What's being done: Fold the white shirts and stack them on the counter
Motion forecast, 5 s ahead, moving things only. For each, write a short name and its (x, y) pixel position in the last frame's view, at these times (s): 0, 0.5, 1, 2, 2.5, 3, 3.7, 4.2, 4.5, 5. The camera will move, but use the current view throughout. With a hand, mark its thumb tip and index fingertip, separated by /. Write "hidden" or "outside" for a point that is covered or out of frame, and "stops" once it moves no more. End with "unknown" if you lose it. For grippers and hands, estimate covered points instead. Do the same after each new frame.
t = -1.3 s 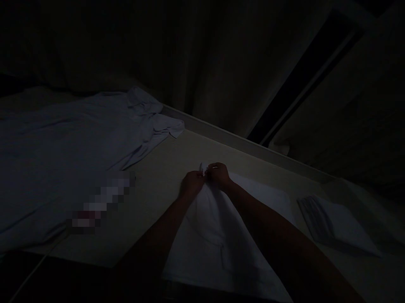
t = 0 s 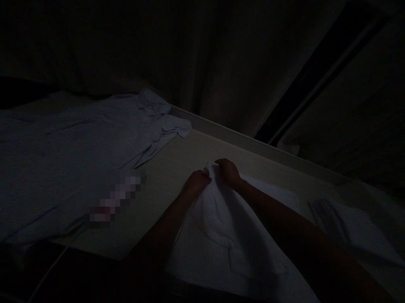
white shirt: (237, 238) (240, 237) (240, 234) (244, 225) (244, 227) (242, 226) (241, 224) (240, 223) (240, 223) (244, 228)
left hand: (210, 180)/(209, 178) (201, 211)/(198, 216) (198, 215)/(192, 224) (210, 171)/(205, 171) (209, 171)/(205, 173) (207, 169)/(204, 169) (209, 170)/(205, 171) (206, 170)/(203, 167) (210, 170)/(206, 169) (200, 195)/(194, 198)
right hand: (220, 166)/(215, 162) (209, 178)/(207, 171) (213, 176)/(212, 169) (205, 192)/(207, 179) (207, 192)/(210, 180) (207, 192)/(210, 181) (207, 192)/(210, 181) (206, 192)/(210, 180) (205, 192)/(209, 179) (209, 188)/(211, 178)

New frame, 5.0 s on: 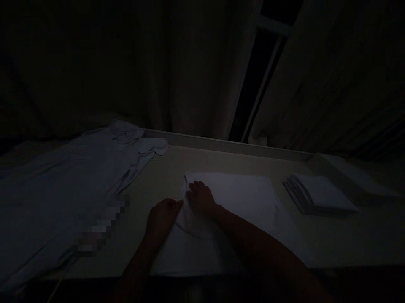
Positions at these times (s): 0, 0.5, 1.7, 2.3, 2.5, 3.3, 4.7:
white shirt: (227, 219) (230, 219) (222, 225) (224, 223) (225, 220) (225, 217) (228, 241)
left hand: (181, 201)/(177, 206) (177, 217)/(176, 220) (171, 220)/(172, 226) (170, 222)/(170, 218) (171, 221)/(171, 217) (173, 277)/(182, 242) (158, 267)/(173, 263)
right hand: (189, 193)/(191, 185) (194, 190)/(192, 181) (186, 178)/(186, 178) (178, 192)/(178, 181) (200, 195)/(200, 179) (307, 278)/(301, 244) (307, 278)/(299, 270)

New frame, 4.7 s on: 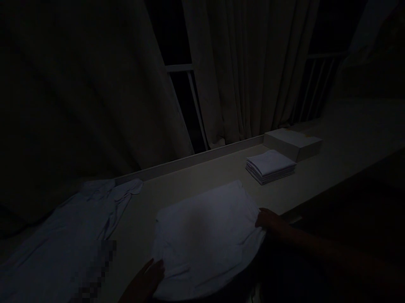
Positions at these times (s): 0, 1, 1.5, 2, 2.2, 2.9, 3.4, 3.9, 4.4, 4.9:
white shirt: (206, 236) (202, 210) (202, 207) (200, 218) stops
left hand: (153, 284)/(166, 275) (160, 208)/(157, 213) (161, 208)/(155, 213) unknown
right hand: (261, 231)/(256, 229) (241, 182)/(241, 180) (242, 182)/(243, 182) (243, 190)/(243, 183) (216, 229)/(210, 216) (235, 214)/(236, 201) (235, 212)/(236, 200) (245, 202)/(250, 193) (238, 181)/(242, 184) (236, 180)/(238, 182)

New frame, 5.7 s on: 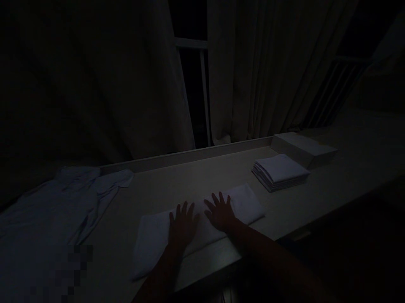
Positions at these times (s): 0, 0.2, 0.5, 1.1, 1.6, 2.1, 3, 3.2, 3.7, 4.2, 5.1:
left hand: (198, 216)/(193, 204) (196, 216)/(191, 204) (172, 223)/(169, 210) (159, 220)/(158, 216) (158, 232)/(157, 220) (175, 231)/(168, 215) (158, 255)/(155, 236) (158, 254)/(153, 236) (164, 220)/(164, 214) unknown
right hand: (206, 212)/(205, 200) (207, 212)/(207, 200) (225, 204)/(226, 193) (226, 204)/(227, 192) (230, 210)/(229, 197) stops

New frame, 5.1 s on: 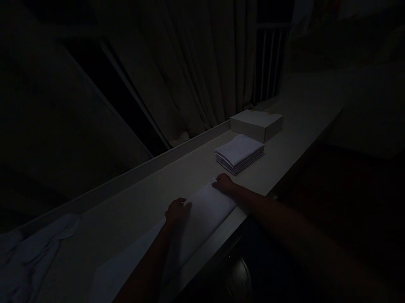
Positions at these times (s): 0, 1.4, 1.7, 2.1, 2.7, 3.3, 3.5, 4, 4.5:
white shirt: (177, 236) (177, 236) (169, 242) (169, 242) (171, 243) (169, 247) stops
left hand: (190, 203)/(186, 201) (193, 208)/(191, 202) (202, 225)/(199, 210) (199, 230)/(197, 214) (220, 234)/(219, 214) (224, 228)/(217, 210) (224, 228)/(215, 211) (223, 227)/(213, 210) (196, 212)/(185, 202)
right hand: (214, 185)/(216, 184) (222, 188)/(224, 188) (228, 201)/(226, 196) (231, 200)/(231, 195) (228, 200)/(230, 195) (218, 208)/(215, 202) (213, 213)/(212, 200) (204, 199)/(209, 186) (204, 200)/(209, 186)

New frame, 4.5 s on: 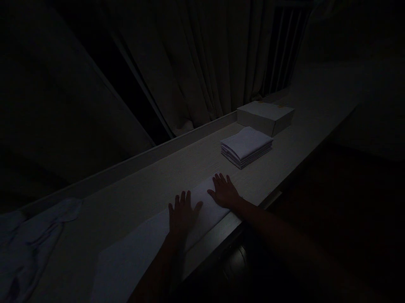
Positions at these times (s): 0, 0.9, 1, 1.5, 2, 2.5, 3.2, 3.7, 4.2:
left hand: (200, 204)/(189, 192) (136, 245)/(132, 231) (134, 248)/(130, 233) (104, 281)/(93, 280) unknown
right hand: (209, 191)/(213, 178) (200, 200)/(202, 186) (200, 200)/(202, 186) (200, 201)/(202, 187) (201, 202)/(202, 188) (201, 202)/(202, 188) (201, 202)/(201, 188) (201, 201)/(201, 188) (156, 245)/(157, 222)

